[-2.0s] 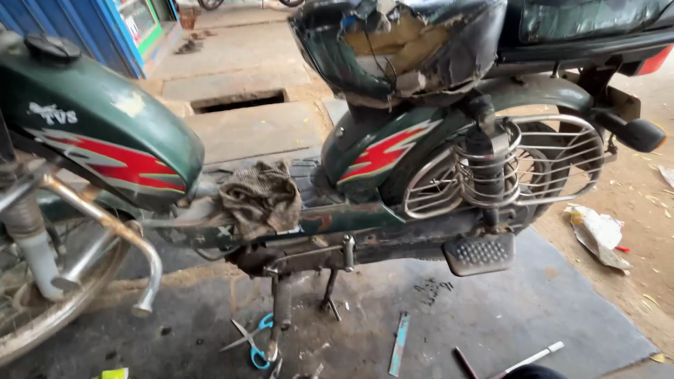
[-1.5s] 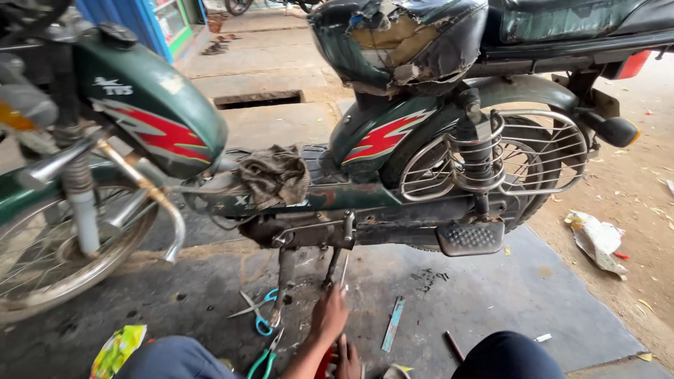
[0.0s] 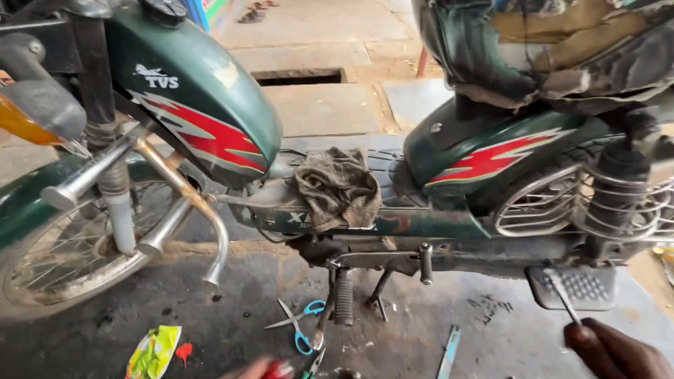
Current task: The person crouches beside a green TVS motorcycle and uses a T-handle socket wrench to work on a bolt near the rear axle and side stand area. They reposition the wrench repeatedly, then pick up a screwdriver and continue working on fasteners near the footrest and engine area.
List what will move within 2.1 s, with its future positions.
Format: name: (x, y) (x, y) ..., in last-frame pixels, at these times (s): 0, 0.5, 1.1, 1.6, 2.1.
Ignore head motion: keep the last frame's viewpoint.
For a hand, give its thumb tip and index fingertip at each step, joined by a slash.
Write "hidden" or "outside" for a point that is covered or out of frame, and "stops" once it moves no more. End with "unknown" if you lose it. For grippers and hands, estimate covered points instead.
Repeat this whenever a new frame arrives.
red-handled screwdriver: (280, 371) (456, 330) (460, 343) (458, 375) (449, 365)
left hand: (302, 377)/(302, 344) (389, 337)/(381, 314) (393, 354)/(386, 326) outside outside
right hand: (566, 328)/(567, 337) (508, 343)/(516, 338) (495, 344)/(502, 343) (488, 356)/(497, 356) (482, 350)/(491, 350)

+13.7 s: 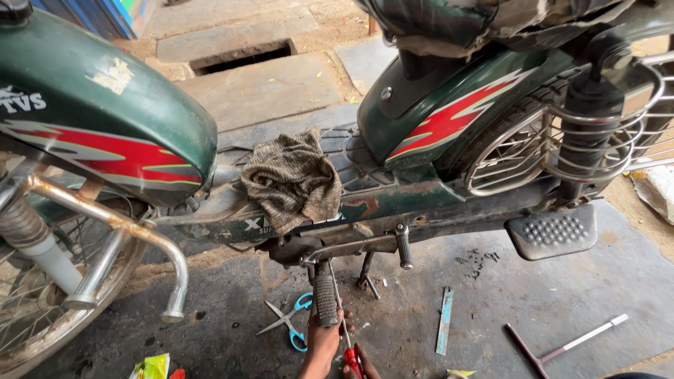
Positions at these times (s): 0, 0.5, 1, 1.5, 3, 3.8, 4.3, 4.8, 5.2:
red-handled screwdriver: (345, 335) (346, 349) (345, 351) (343, 356) (339, 352) (340, 355) (338, 356) (337, 359) (333, 359)
left hand: (341, 310)/(341, 300) (341, 314)/(341, 306) (340, 312)/(342, 301) (339, 316)/(341, 303) (343, 313)/(342, 318) (338, 316)/(344, 308) (336, 316)/(342, 307) stops

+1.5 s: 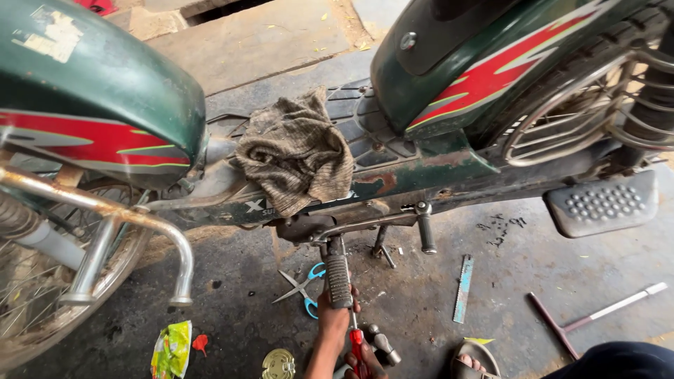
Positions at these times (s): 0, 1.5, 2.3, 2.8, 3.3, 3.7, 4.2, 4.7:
left hand: (350, 287)/(351, 273) (354, 285)/(353, 288) (349, 287)/(354, 279) (347, 287)/(353, 277) (347, 281)/(351, 278) (347, 282)/(350, 275) stops
right hand: (365, 343)/(362, 330) (346, 356)/(359, 338) outside/(345, 371) outside/(346, 369) outside/(346, 369) outside/(345, 360) outside/(345, 366) outside/(350, 368)

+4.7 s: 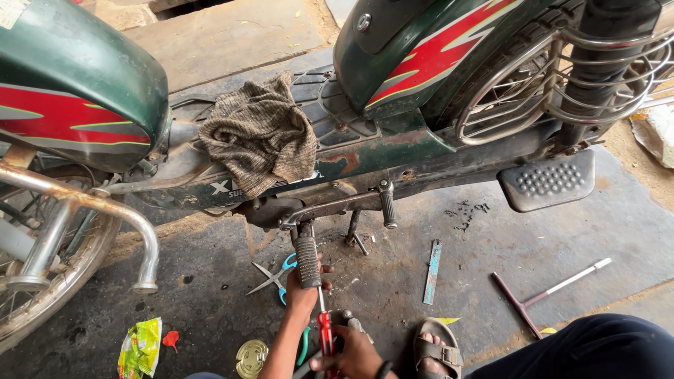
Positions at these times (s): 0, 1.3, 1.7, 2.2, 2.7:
red-handled screwdriver: (322, 311) (377, 315) (382, 311) stops
left hand: (320, 265)/(323, 255) (306, 219)/(311, 221) (303, 231)/(308, 222) (336, 230)/(342, 243) (361, 243)/(358, 256)
right hand: (313, 366)/(325, 347) (363, 352)/(379, 345) (368, 345)/(384, 344) (366, 342)/(382, 342) (359, 330)/(374, 340)

